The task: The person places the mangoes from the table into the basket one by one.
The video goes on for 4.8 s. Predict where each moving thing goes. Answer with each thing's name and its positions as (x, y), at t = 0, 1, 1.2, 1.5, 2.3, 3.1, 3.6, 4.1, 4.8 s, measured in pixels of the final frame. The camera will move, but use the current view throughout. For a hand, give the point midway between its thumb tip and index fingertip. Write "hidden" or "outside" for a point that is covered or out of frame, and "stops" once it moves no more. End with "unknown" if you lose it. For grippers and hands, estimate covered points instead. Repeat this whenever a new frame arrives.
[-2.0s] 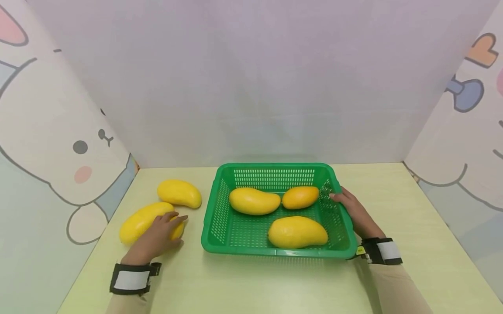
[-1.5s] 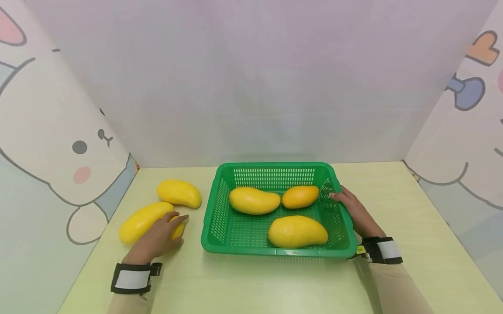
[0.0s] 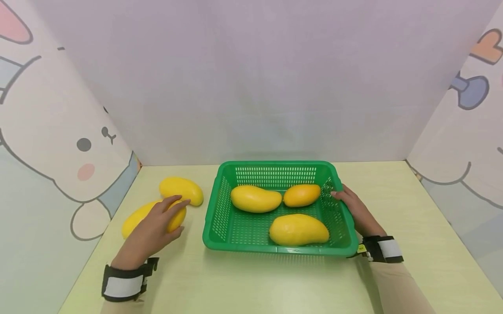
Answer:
small orange-yellow mango: (170, 222) (181, 218) (186, 216) (190, 214) (203, 209) (220, 206) (237, 205) (251, 209) (253, 216)
left hand: (190, 215) (203, 215) (207, 213) (211, 212) (224, 207) (240, 206) (258, 208) (268, 213) (269, 219)

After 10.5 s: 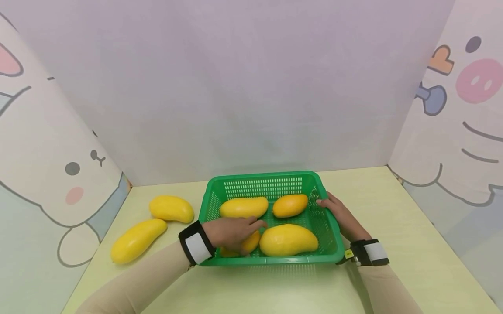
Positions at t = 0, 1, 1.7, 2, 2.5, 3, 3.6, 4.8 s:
left hand: (263, 241) (262, 223) (243, 210) (236, 209) (224, 210) (209, 204) (188, 201) (154, 215)

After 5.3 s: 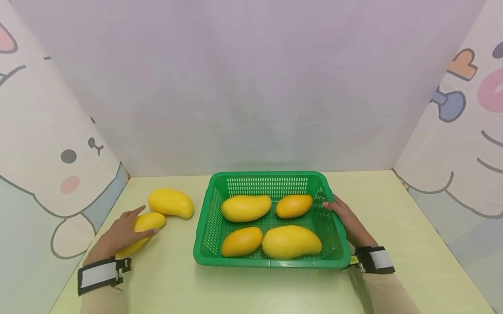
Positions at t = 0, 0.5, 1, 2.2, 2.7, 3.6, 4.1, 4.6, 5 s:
long yellow mango: (138, 235) (138, 234) (138, 234) (137, 220) (144, 216) (155, 217) (166, 217) (190, 210) (203, 205)
left hand: (155, 218) (155, 226) (154, 227) (152, 210) (160, 207) (172, 207) (182, 207) (204, 201) (215, 197)

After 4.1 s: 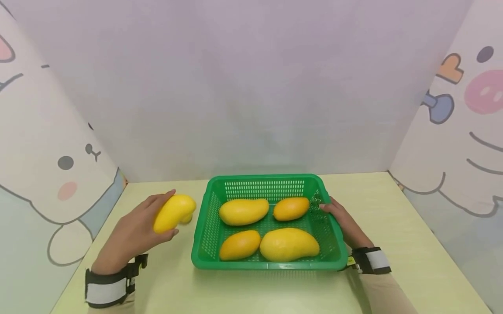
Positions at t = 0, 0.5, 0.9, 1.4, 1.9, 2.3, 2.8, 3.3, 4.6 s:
long yellow mango: (165, 220) (188, 211) (199, 206) (212, 200) (228, 195) (230, 193) (237, 193) stops
left hand: (180, 210) (202, 204) (213, 200) (225, 196) (241, 194) (245, 193) (252, 193) stops

